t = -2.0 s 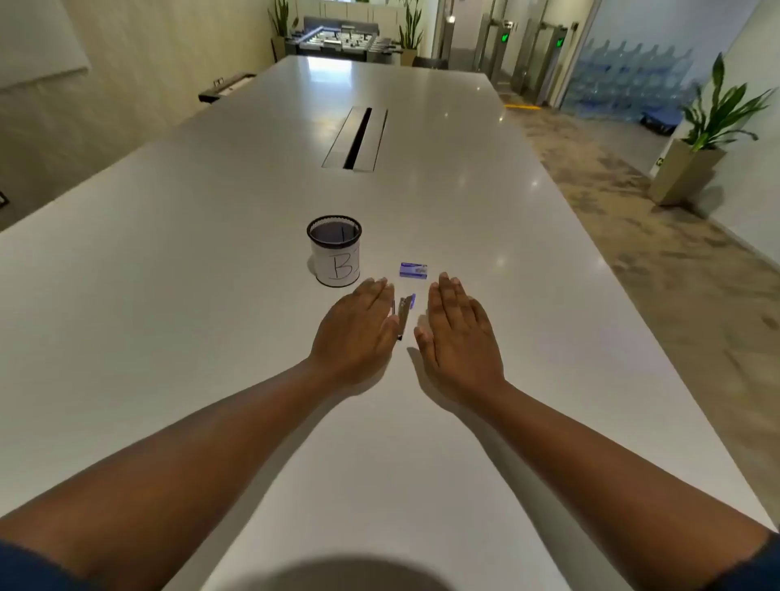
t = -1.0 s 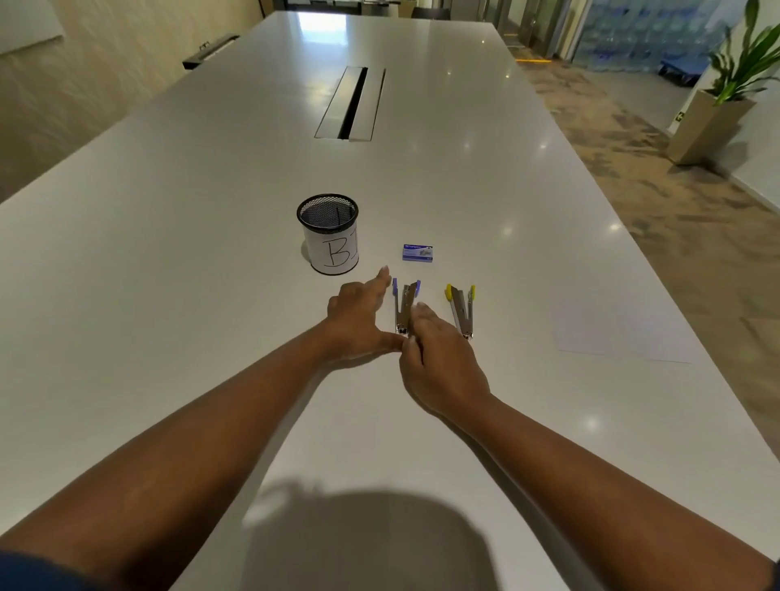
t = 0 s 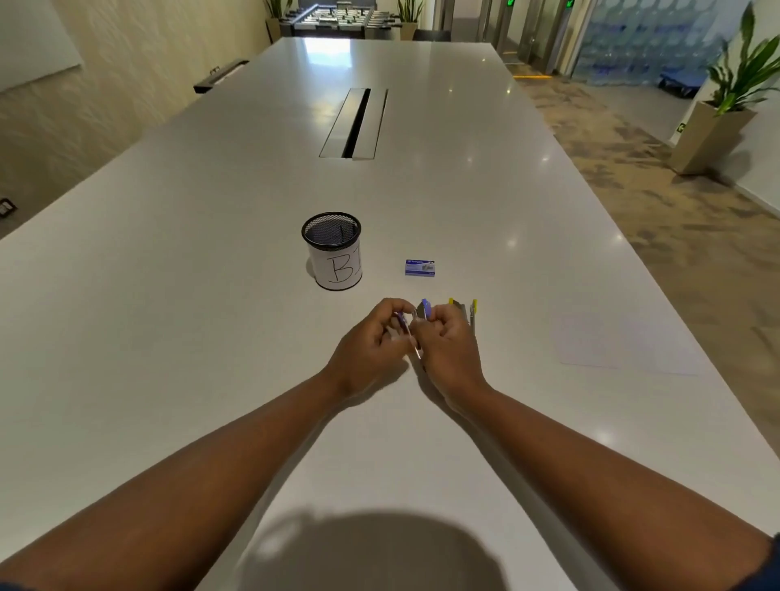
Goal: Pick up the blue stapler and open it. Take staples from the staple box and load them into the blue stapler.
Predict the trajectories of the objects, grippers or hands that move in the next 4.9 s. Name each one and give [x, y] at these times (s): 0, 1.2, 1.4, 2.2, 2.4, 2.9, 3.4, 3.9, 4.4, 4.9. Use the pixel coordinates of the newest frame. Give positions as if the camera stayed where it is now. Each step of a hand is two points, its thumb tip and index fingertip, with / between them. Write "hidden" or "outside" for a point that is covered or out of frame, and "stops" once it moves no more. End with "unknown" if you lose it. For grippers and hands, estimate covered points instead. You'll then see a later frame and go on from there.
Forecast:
blue stapler: [414, 327] [402, 347] [406, 351] [410, 365] [412, 368] [413, 374] stops
left hand: [413, 340]/[414, 316] [359, 302]/[375, 301] [361, 304]/[375, 303] [389, 321]/[398, 314] [397, 321]/[408, 318] [397, 316]/[408, 315] [394, 318]/[408, 317] [399, 319]/[406, 321] [404, 318]/[406, 320] [392, 291]/[404, 282]
right hand: [415, 319]/[419, 327] [416, 329]/[434, 336] [417, 355]/[433, 362] [416, 384]/[425, 397] [417, 371]/[417, 370] [406, 372]/[408, 318] [409, 373]/[411, 331] [412, 371]/[412, 331] [410, 370]/[406, 338] [437, 294]/[440, 283]

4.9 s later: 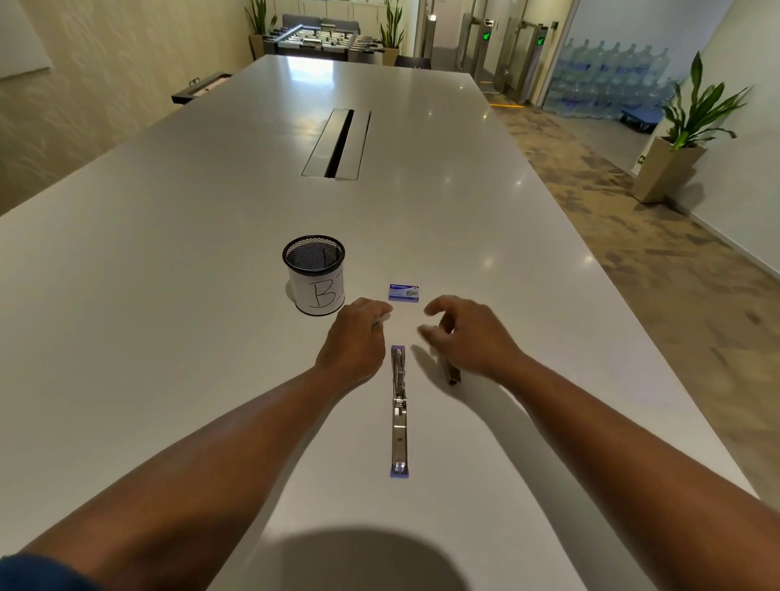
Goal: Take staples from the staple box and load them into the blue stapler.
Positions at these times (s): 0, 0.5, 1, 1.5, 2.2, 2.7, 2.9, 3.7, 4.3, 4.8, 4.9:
left hand: [376, 318]/[389, 309] [405, 303]/[396, 276] [409, 300]/[407, 286] stops
right hand: [423, 323]/[426, 311] [429, 303]/[427, 286] [420, 301]/[419, 289] [428, 295]/[424, 287] [425, 293]/[421, 294] [425, 296]/[422, 296] [423, 294]/[423, 293] [428, 294]/[429, 297] [426, 314]/[423, 313] [437, 292]/[435, 290] [432, 293]/[433, 293]

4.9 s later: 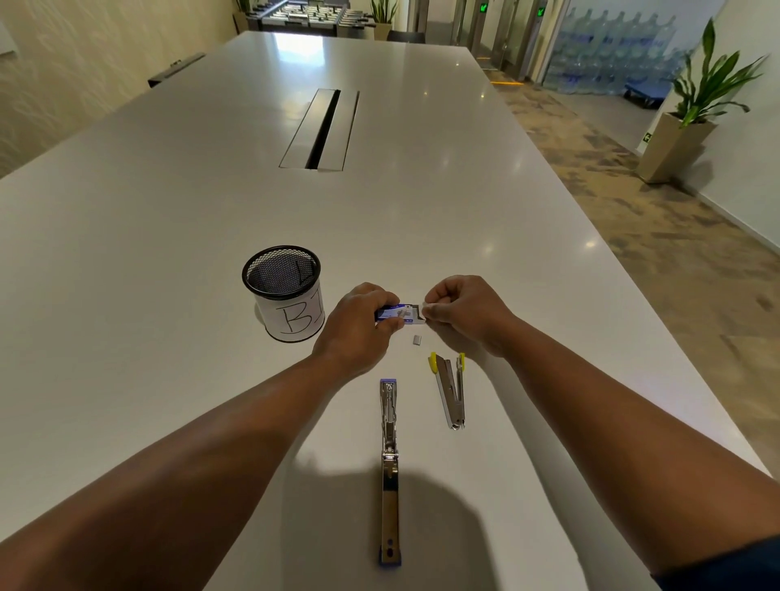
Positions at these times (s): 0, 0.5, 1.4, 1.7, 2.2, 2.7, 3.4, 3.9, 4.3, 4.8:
small strip of staples: [417, 340] [417, 340] [416, 338] [408, 335] [394, 377] [379, 384] [379, 408] [378, 398] hidden hidden
left hand: [400, 318]/[397, 300] [400, 316]/[397, 300] [398, 315]/[395, 297] [387, 320]/[395, 322] [395, 376]/[389, 373] [373, 397]/[376, 387] [373, 408]/[382, 411] [371, 400]/[378, 406] stops
right hand: [427, 308]/[429, 309] [418, 311]/[423, 310] [418, 350]/[421, 342] [416, 344]/[415, 338] [401, 381]/[396, 373] [375, 440]/[393, 443] [382, 436]/[383, 438] stops

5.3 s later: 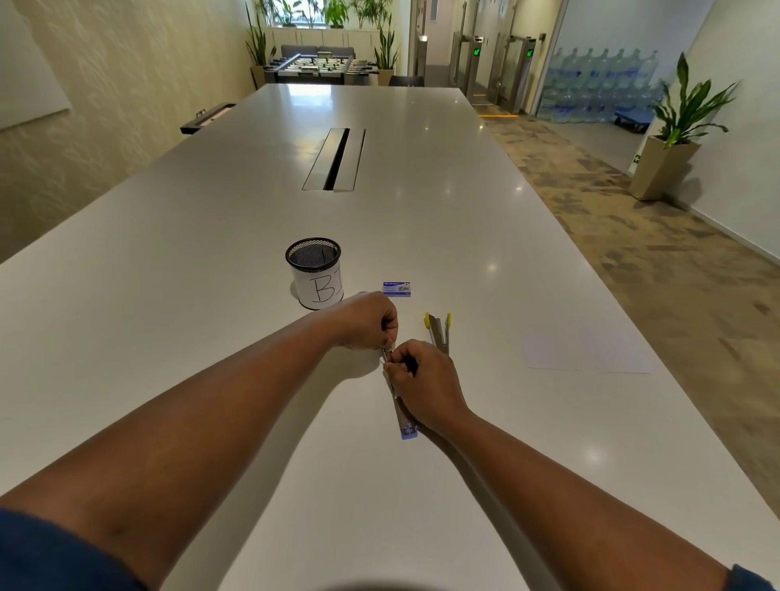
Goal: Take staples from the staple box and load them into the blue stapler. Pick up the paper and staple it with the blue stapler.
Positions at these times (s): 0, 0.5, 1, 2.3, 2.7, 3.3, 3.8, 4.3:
blue stapler: [395, 390] [397, 390] [397, 390] [394, 382] [394, 376] [401, 375] [389, 365] [389, 350]
left hand: [382, 340]/[388, 345] [382, 338]/[387, 342] [381, 343]/[388, 347] [376, 339]/[381, 336] [375, 332]/[382, 336] [383, 330]/[380, 337] [372, 328]/[374, 339] [386, 334]/[385, 332]
right hand: [392, 364]/[393, 368] [390, 363]/[393, 367] [391, 363]/[394, 368] [391, 364]/[389, 346] [384, 367]/[383, 362] [395, 374]/[400, 347] [407, 362]/[404, 351] [394, 350]/[381, 356]

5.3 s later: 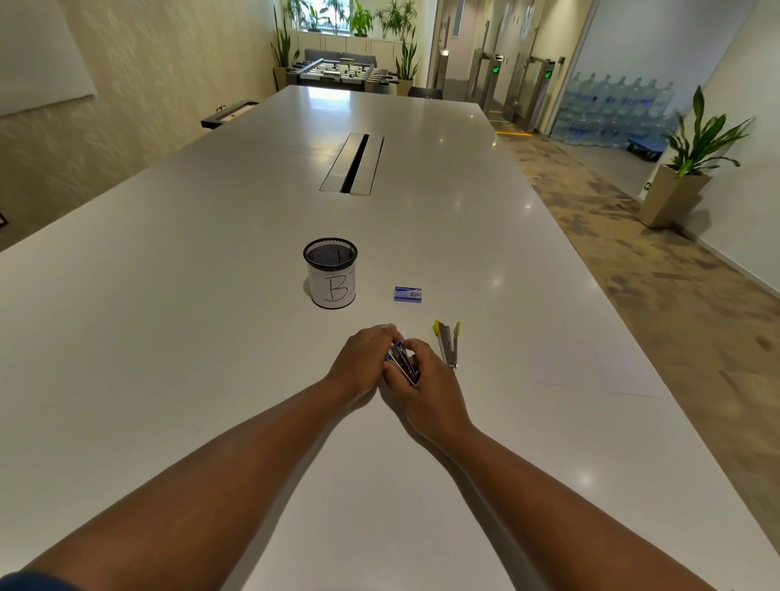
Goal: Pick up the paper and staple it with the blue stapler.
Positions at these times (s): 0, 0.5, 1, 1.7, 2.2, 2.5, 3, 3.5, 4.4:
blue stapler: [403, 362] [396, 365] [394, 367] [398, 367] [469, 353] [558, 360] [607, 368] [610, 367] [475, 298]
small white paper slip: [556, 364] [556, 364] [556, 364] [556, 364] [556, 364] [556, 364] [556, 364] [561, 356] [429, 311]
left hand: [391, 332]/[403, 348] [393, 327]/[389, 350] [389, 327]/[394, 346] [388, 330]/[396, 349] [416, 330]/[415, 349] [506, 341]/[504, 338] [564, 384]/[538, 324] [559, 366]/[549, 358] [430, 298]/[433, 280]
right hand: [386, 362]/[394, 352] [382, 363]/[395, 369] [381, 365]/[394, 365] [380, 368]/[394, 360] [461, 366]/[468, 353] [552, 373]/[559, 366] [587, 377]/[593, 379] [586, 366]/[592, 372] [444, 301]/[451, 294]

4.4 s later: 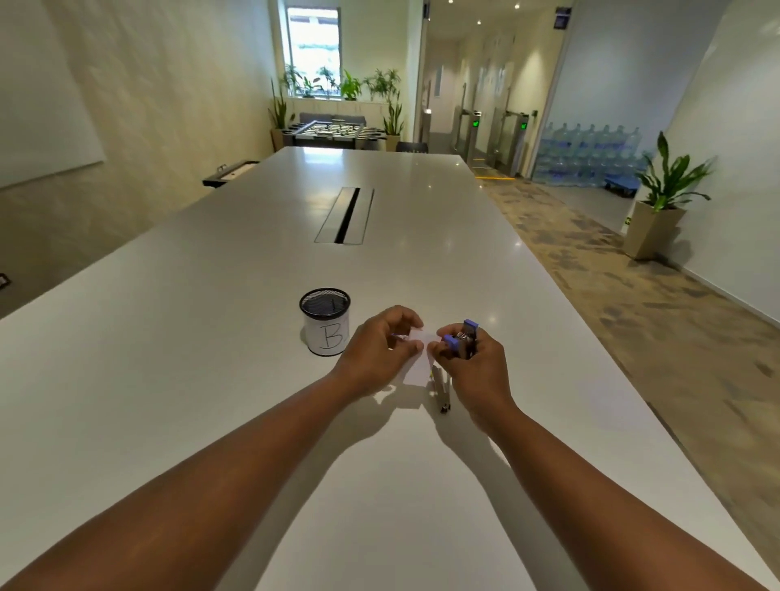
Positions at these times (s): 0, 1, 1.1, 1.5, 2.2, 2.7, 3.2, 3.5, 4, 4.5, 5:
blue stapler: [463, 341] [462, 340] [462, 340] [462, 342] [461, 343] [468, 338] [467, 339] [478, 338] [482, 345] [476, 349] [436, 384]
small white paper slip: [420, 356] [417, 364] [417, 364] [416, 367] [413, 371] [412, 366] [412, 367] [417, 356] [420, 347] [416, 341] [413, 326]
left hand: [420, 343]/[422, 326] [407, 341]/[406, 340] [407, 342]/[407, 340] [409, 344]/[409, 343] [409, 347]/[410, 346] [407, 337]/[408, 344] [408, 331]/[391, 361] [409, 337]/[393, 370] [395, 332]/[391, 340] [402, 341]/[396, 324] [401, 333]/[399, 316]
right hand: [434, 345]/[440, 338] [428, 345]/[430, 346] [427, 347]/[429, 347] [429, 348]/[431, 352] [428, 351]/[429, 358] [428, 349]/[429, 355] [429, 348]/[429, 352] [440, 348]/[440, 348] [447, 349]/[448, 355] [438, 352]/[440, 357] [427, 336]/[420, 348]

